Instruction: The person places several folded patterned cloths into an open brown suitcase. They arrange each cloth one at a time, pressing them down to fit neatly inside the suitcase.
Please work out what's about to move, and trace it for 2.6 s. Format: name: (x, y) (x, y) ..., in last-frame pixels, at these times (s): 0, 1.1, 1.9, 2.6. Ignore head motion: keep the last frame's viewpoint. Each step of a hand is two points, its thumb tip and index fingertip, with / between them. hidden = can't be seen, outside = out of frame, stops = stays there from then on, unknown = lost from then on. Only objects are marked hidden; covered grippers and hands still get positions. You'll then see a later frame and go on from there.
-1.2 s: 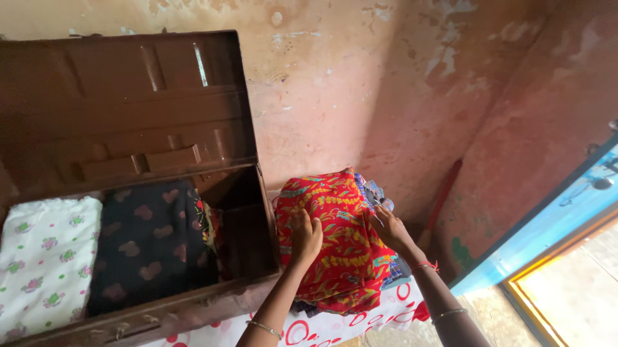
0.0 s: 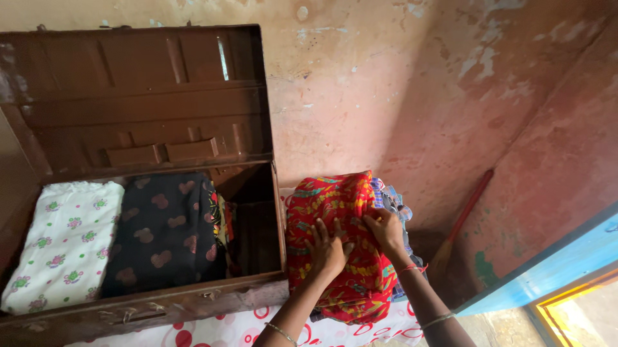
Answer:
left hand: (351, 243)/(334, 218) (327, 224)/(304, 216) (318, 214)/(306, 227) (329, 219)/(325, 213)
right hand: (365, 215)/(372, 214) (373, 219)/(378, 219) (376, 221)/(377, 221) (363, 218)/(369, 209)

